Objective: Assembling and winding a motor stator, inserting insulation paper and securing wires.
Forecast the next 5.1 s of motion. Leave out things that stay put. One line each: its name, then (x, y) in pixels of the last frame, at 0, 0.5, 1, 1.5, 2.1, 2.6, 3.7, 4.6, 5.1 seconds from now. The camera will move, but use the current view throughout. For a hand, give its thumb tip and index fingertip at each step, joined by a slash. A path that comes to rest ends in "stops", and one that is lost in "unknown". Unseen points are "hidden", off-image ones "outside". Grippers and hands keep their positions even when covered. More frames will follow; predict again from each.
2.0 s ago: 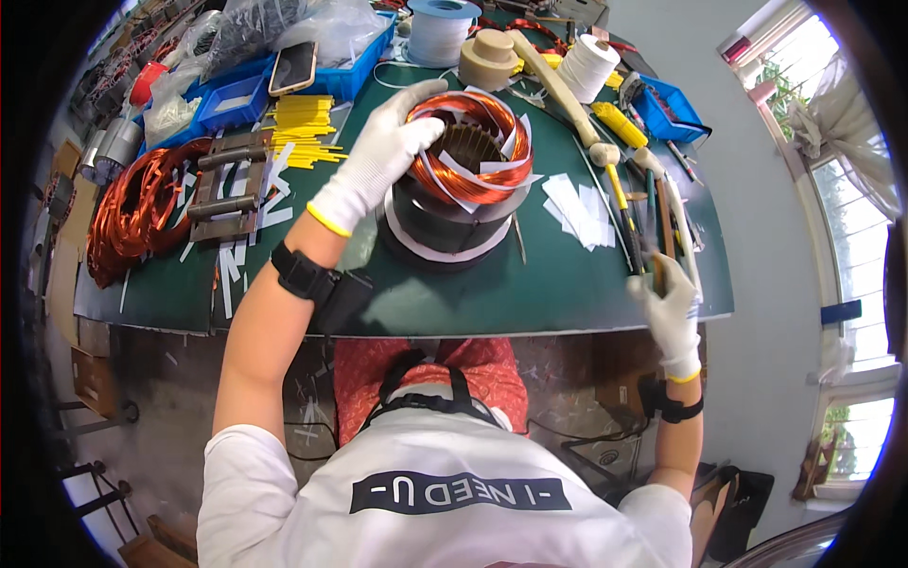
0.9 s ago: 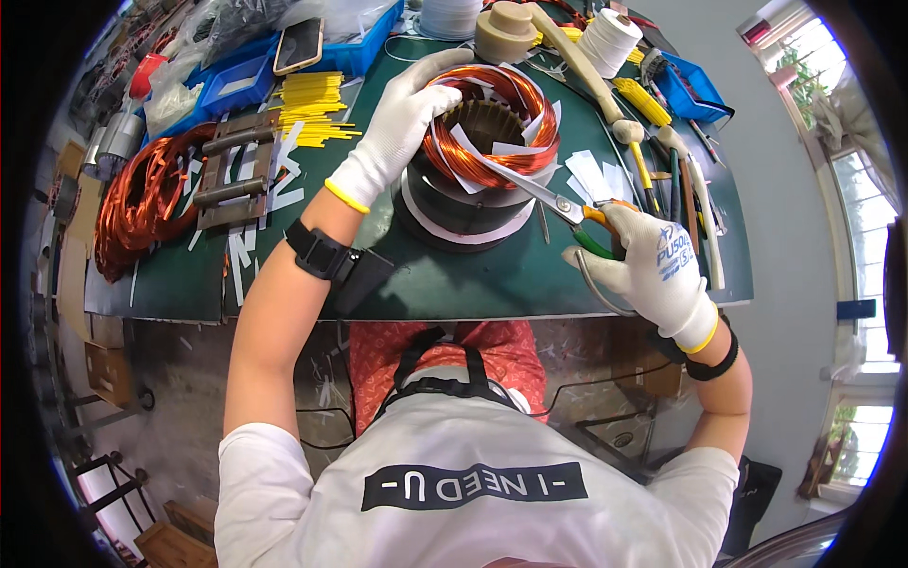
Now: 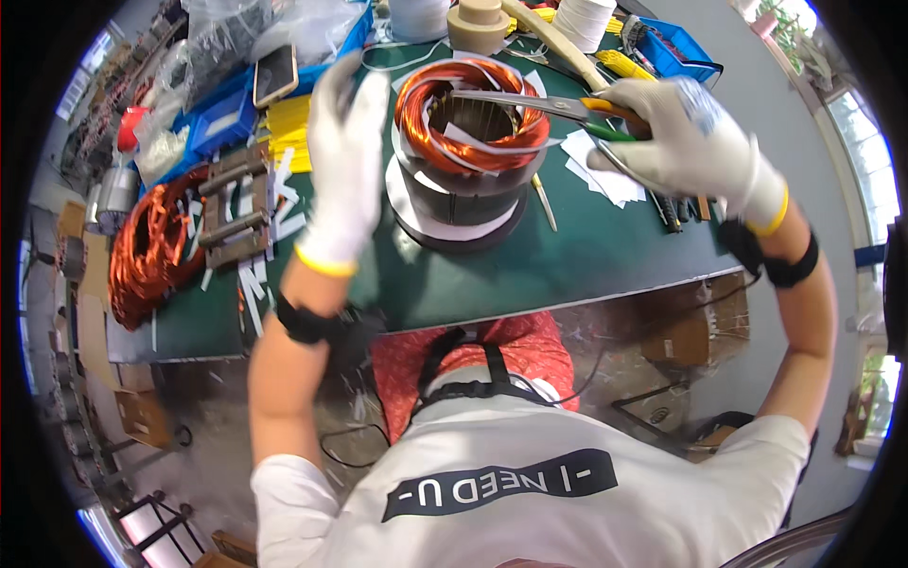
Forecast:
scissors with orange and green handles: (575, 109) (596, 156) (589, 163) (571, 141) (593, 165) (587, 167) (590, 174) (557, 121) (593, 163)
left hand: (378, 70)/(360, 55) (438, 93)/(453, 59) (431, 98)/(437, 65) (426, 102)/(421, 70) (450, 84)/(455, 56) (430, 92)/(438, 60) (436, 86)/(449, 55) (425, 105)/(394, 81) (427, 95)/(438, 65)
right hand: (594, 156)/(618, 118) (618, 194)/(621, 140) (604, 203)/(608, 159) (589, 174)/(639, 151) (612, 211)/(625, 162) (604, 212)/(632, 184) (603, 225)/(623, 186) (562, 147)/(637, 129) (619, 214)/(633, 169)

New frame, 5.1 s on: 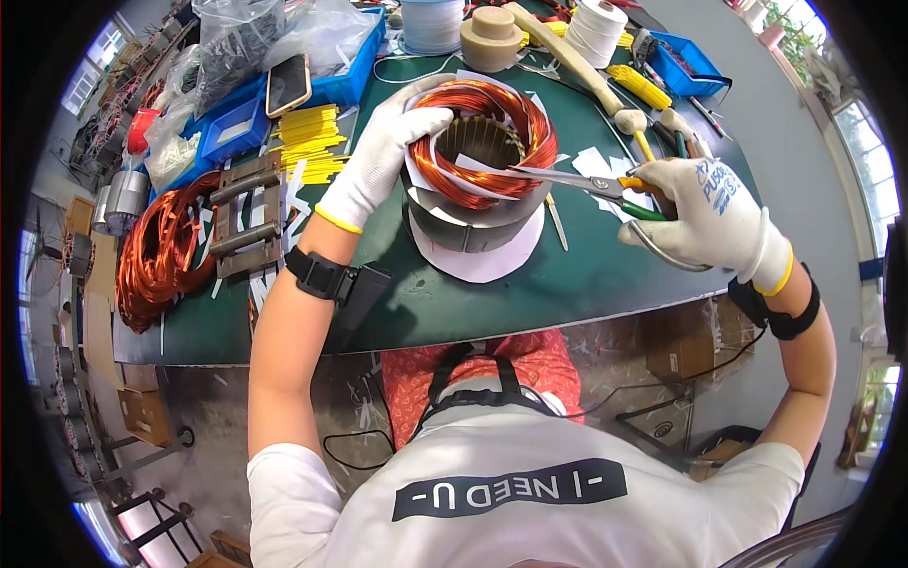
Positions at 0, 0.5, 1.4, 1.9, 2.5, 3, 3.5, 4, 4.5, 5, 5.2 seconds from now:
scissors with orange and green handles: (607, 186) (604, 177) (602, 171) (600, 189) (603, 176) (585, 143) (654, 183) (581, 122) (581, 122) (579, 92) (575, 88)
round turntable base with white top: (475, 236) (479, 235) (478, 228) (480, 230) (489, 231) (495, 231) (470, 232) (464, 225) (464, 216) (471, 218) (474, 221)
left hand: (445, 114)/(454, 82) (436, 121)/(436, 89) (425, 95)/(398, 66) (447, 113)/(461, 85) (440, 130)/(432, 96) (453, 139)/(421, 111) (506, 215)/(465, 155) (453, 119)/(452, 83) (451, 119)/(446, 82) (474, 105)/(477, 60) (486, 92)/(485, 51)
right hand: (632, 238)/(646, 192) (627, 210)/(667, 181) (630, 222)/(637, 164) (622, 230)/(634, 180) (628, 207)/(671, 180) (604, 161)/(662, 134) (627, 204)/(644, 185) (587, 157)/(618, 133) (584, 156)/(621, 145) (578, 104)/(628, 119) (575, 94)/(617, 119)

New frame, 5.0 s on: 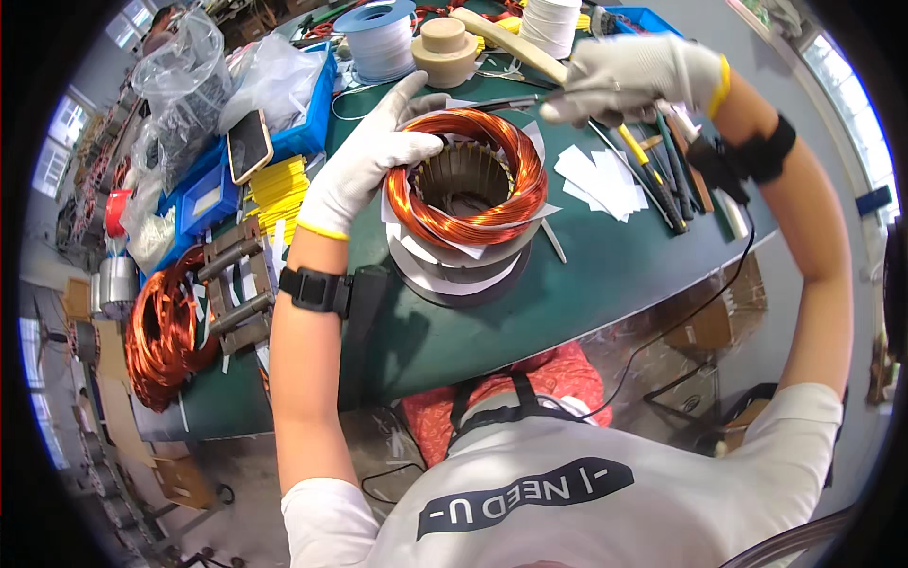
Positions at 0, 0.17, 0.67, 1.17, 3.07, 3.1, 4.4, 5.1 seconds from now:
scissors with orange and green handles: (546, 99) (543, 98) (551, 140) (552, 137) (551, 130) (549, 126) (541, 120) (554, 137)
left hand: (438, 141)/(432, 84) (448, 124)/(439, 73) (421, 178)/(396, 124) (418, 181)/(401, 126) (416, 180)/(416, 127) (416, 179)/(419, 126) (413, 173)/(412, 120) (438, 164)/(396, 123)
right hand: (548, 114)/(603, 118) (543, 106)/(591, 121) (569, 185)/(596, 155) (574, 175)/(601, 153) (557, 175)/(600, 143) (554, 174)/(598, 139) (549, 151)/(604, 134) (561, 168)/(591, 150)

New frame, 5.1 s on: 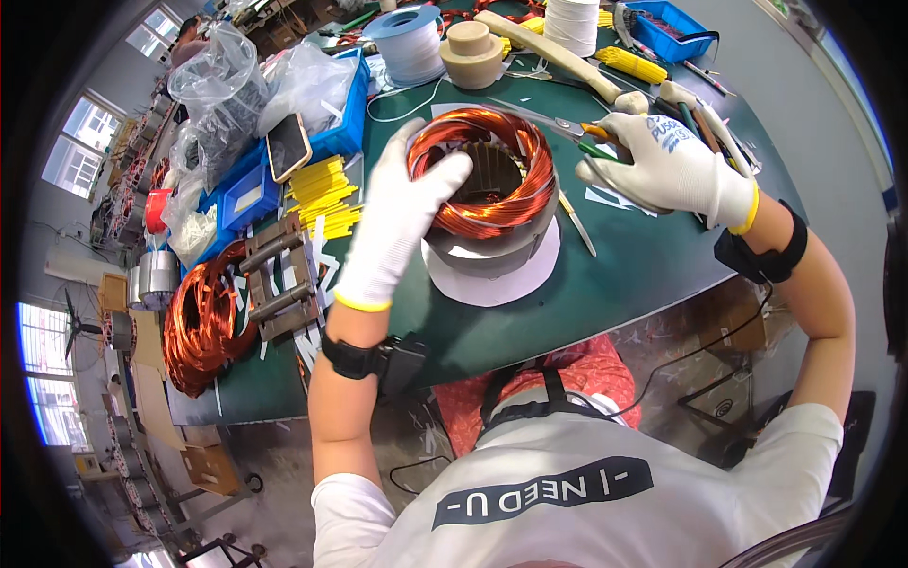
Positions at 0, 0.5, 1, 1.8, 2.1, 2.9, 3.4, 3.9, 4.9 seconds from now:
scissors with orange and green handles: (573, 131) (557, 119) (572, 105) (574, 130) (565, 97) (655, 186) stops
long beige stick: (552, 53) (552, 53) (552, 53) (552, 53) (552, 53) (552, 53) (552, 53) (552, 53) (521, 37)
left hand: (465, 160)/(426, 123) (437, 174)/(425, 127) (464, 142)/(467, 85) (443, 170)/(432, 119) (457, 154)/(464, 108) (527, 225)/(508, 183) (456, 196)/(472, 193) (452, 386)/(431, 347) (447, 337)/(428, 311)
right hand: (582, 161)/(613, 143) (573, 154)/(616, 138) (574, 108)/(619, 149) (584, 162)/(626, 144) (575, 99)/(630, 120) (582, 243)/(597, 193) (543, 269)/(556, 259) (601, 253)/(595, 232) (548, 59)/(553, 45)

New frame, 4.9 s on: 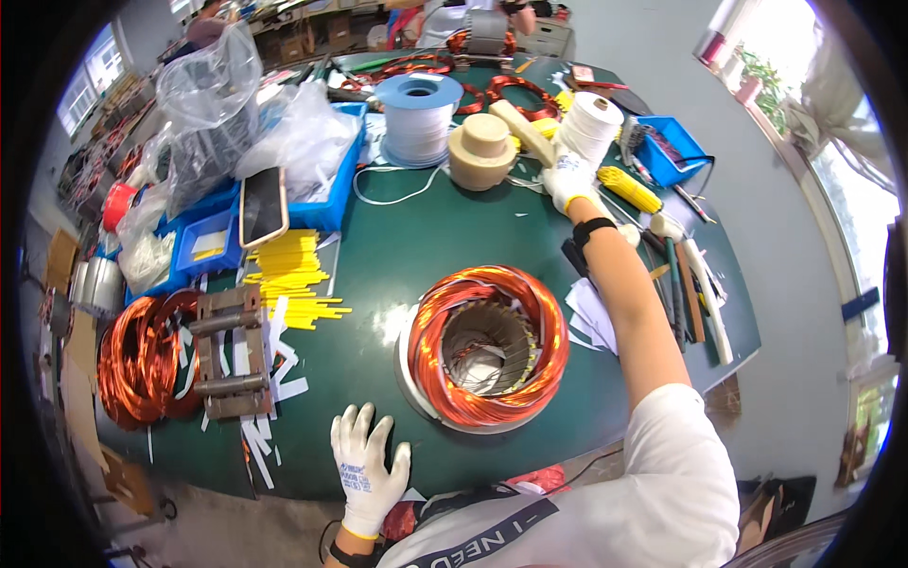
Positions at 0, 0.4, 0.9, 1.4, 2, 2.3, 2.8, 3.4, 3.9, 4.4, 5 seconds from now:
long beige stick: (531, 138) (649, 77) (623, 160) (659, 182) stops
white binding string: hidden hidden hidden (512, 178) (648, 58) (657, 60) (654, 67) (638, 57) (624, 43) (633, 39) (617, 35)
left hand: (402, 449)/(386, 424) (393, 450)/(382, 424) (392, 450)/(380, 425) (395, 445)/(385, 422) (318, 447)/(305, 415) outside (684, 47)/outside (637, 11)/(625, 25) outside/(625, 9) outside (597, 66)/(594, 75)
right hand: (550, 167)/(558, 152) (644, 121)/(662, 104) (641, 154)/(645, 147) (519, 164)/(524, 161) outside (681, 14)/(669, 1) (628, 18)/outside outside outside outside outside

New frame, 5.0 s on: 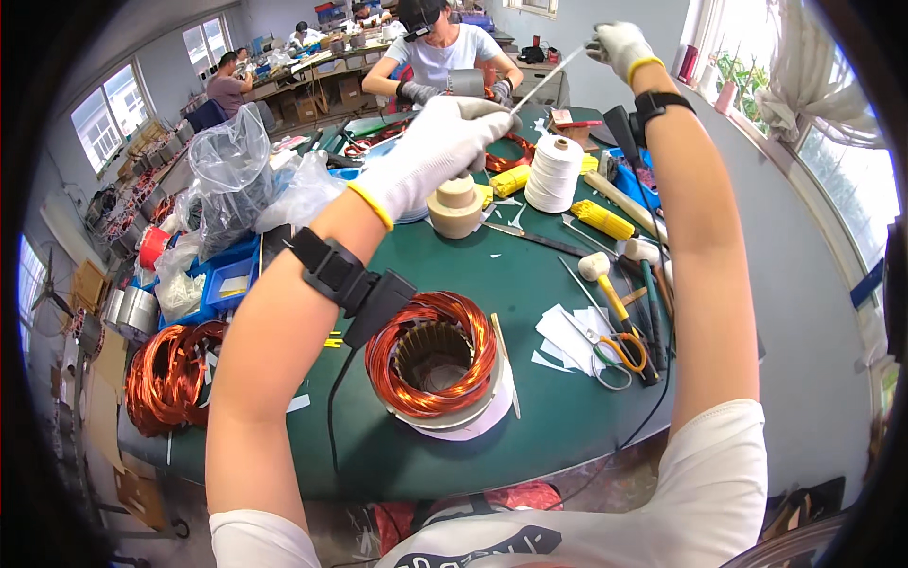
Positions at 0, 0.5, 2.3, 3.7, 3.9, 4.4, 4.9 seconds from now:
scissors with orange and green handles: (603, 345) (603, 345) (603, 345) (603, 345) (603, 345) (604, 344) (564, 338)
white binding string: (548, 78) (512, 98) (414, 403) (412, 394) (502, 338) (451, 383) (421, 393)
left hand: (503, 117)/(510, 124) (389, 146)/(401, 147) (238, 294)/(281, 226) (220, 543)/(216, 483) (513, 257)/(495, 216) (521, 263)/(524, 268) (482, 248)/(484, 221)
right hand: (587, 21)/(586, 20) (632, 68)/(632, 74) (419, 121)/(383, 102) (534, 195)/(532, 186) (523, 211)/(515, 199) (607, 330)/(611, 320) (571, 344)/(551, 344)

